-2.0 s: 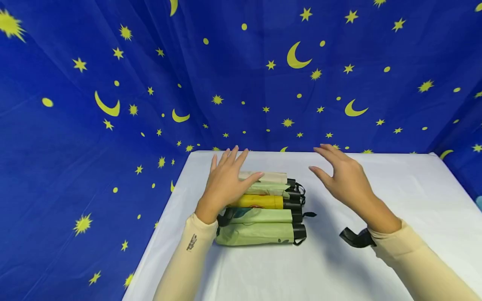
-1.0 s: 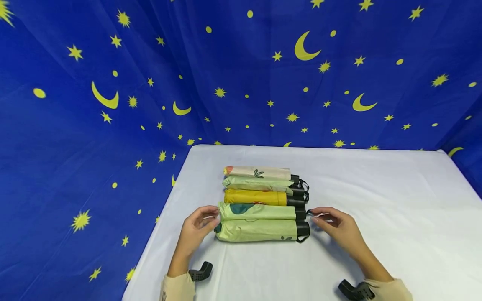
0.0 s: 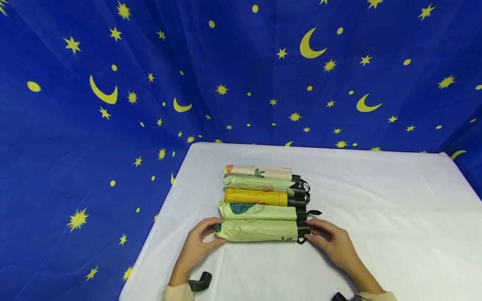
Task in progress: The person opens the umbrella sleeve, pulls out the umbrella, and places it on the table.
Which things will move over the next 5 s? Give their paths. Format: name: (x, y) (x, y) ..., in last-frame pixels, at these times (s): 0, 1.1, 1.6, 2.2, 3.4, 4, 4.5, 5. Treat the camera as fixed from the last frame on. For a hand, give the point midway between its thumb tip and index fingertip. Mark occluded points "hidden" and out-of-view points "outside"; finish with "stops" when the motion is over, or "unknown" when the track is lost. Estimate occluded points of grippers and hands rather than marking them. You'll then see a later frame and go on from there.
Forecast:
light green umbrella sleeve with small leaf print: (258, 231) (259, 231) (261, 222) (265, 219) (262, 220) (259, 221) (252, 221) (244, 221)
black and green folded umbrella: (303, 229) (306, 232) (318, 221) (328, 221) (330, 224) (332, 224) (331, 224) (328, 225)
left hand: (221, 231) (222, 230) (221, 222) (225, 219) (222, 220) (214, 216) (208, 215) (201, 217)
right hand: (305, 230) (306, 233) (318, 218) (320, 217) (329, 218) (338, 219) (344, 220) (348, 220)

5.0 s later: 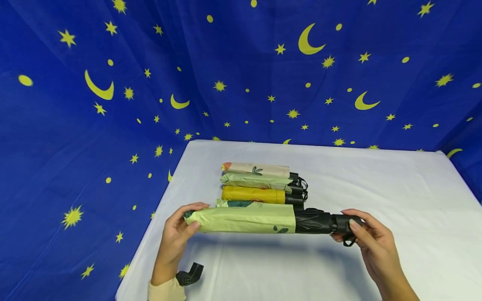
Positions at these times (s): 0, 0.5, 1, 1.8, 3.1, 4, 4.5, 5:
light green umbrella sleeve with small leaf print: (242, 219) (241, 220) (242, 221) (236, 219) (229, 217) (222, 218) (230, 225) (238, 232)
black and green folded umbrella: (325, 222) (327, 224) (329, 225) (330, 224) (337, 224) (345, 227) (350, 240) (348, 243)
left hand: (198, 215) (195, 216) (194, 217) (187, 214) (180, 214) (174, 216) (188, 223) (202, 228)
right hand: (345, 218) (351, 219) (352, 219) (362, 220) (383, 223) (404, 229) (402, 240) (392, 241)

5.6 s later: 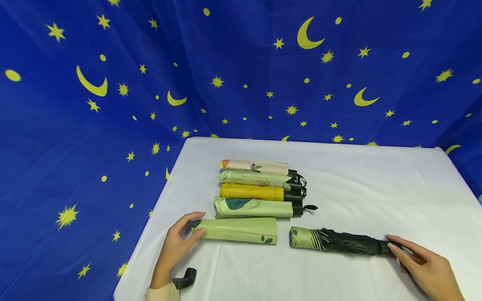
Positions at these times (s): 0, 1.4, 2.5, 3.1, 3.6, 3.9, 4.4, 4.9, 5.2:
pale green umbrella sleeve with teal patch: (253, 208) (254, 206) (258, 200) (265, 208) (266, 208) (265, 208) (261, 208) stops
black and yellow folded umbrella: (297, 209) (299, 210) (313, 201) (327, 210) (328, 213) (329, 211) (330, 209) (332, 209) (334, 209)
left hand: (202, 222) (222, 206) (214, 194) (224, 207) (224, 210) (223, 208) (219, 205) (216, 208) (214, 207)
right hand: (389, 241) (293, 211) (309, 197) (317, 206) (319, 207) (324, 206) (329, 203) (334, 203) (340, 202)

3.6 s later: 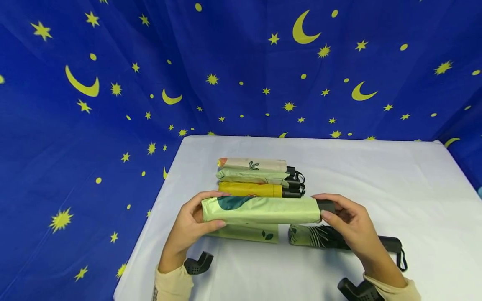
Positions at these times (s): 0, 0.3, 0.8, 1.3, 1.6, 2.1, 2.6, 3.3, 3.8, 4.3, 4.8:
pale green umbrella sleeve with teal patch: (261, 210) (259, 208) (256, 208) (254, 209) (253, 208) (253, 207) (251, 206) (248, 208) (250, 210) (251, 213) (247, 213)
black and yellow folded umbrella: (326, 210) (328, 208) (329, 206) (330, 206) (333, 206) (336, 205) (337, 205) (340, 207) (346, 209) (351, 211) (349, 211)
left hand: (221, 209) (220, 208) (215, 205) (213, 208) (211, 207) (206, 204) (204, 204) (201, 205) (198, 208) (199, 210) (194, 208)
right hand: (317, 205) (322, 203) (326, 201) (332, 201) (338, 199) (346, 199) (352, 199) (361, 200) (368, 202) (377, 203) (381, 203)

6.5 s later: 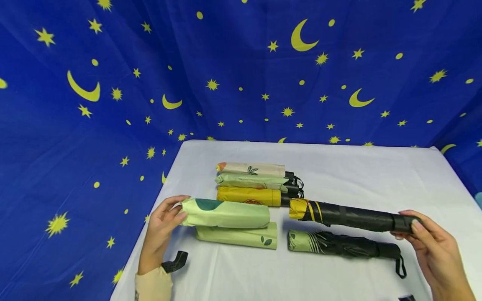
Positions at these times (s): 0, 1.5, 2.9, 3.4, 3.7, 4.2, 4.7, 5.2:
pale green umbrella sleeve with teal patch: (225, 214) (246, 212) stops
black and yellow folded umbrella: (352, 217) (321, 225) stops
yellow umbrella sleeve with orange slice print: (249, 196) (249, 196) (249, 194) (248, 190) (250, 185) (249, 180) (251, 201) (254, 208)
black folded umbrella: (286, 200) (286, 200) (289, 197) (292, 193) (295, 190) (300, 181) (312, 200) (321, 211)
left hand: (183, 206) (205, 200) (221, 192) (218, 186) (219, 184) (214, 180) (224, 198) (227, 204)
right hand: (405, 217) (380, 221) (295, 200) (298, 195) (300, 191) (308, 181) (309, 199) (312, 212)

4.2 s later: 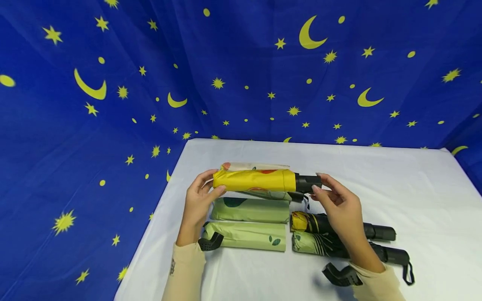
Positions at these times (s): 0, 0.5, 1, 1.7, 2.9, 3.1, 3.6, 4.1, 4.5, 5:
yellow umbrella sleeve with orange slice print: (255, 181) (257, 202) (260, 209) (254, 209) (249, 208) (249, 209) (245, 208) (243, 208) (242, 208) (238, 208)
black folded umbrella: (308, 183) (320, 203) (326, 213) (326, 211) (332, 212) (333, 212) (335, 212) stops
left hand: (218, 180) (229, 198) (232, 205) (226, 205) (215, 204) (214, 204) (208, 204) (207, 204) (206, 204) (202, 204)
right hand: (314, 182) (316, 200) (318, 214) (325, 209) (344, 210) (348, 210) (354, 212) (358, 212) (364, 213) (367, 211)

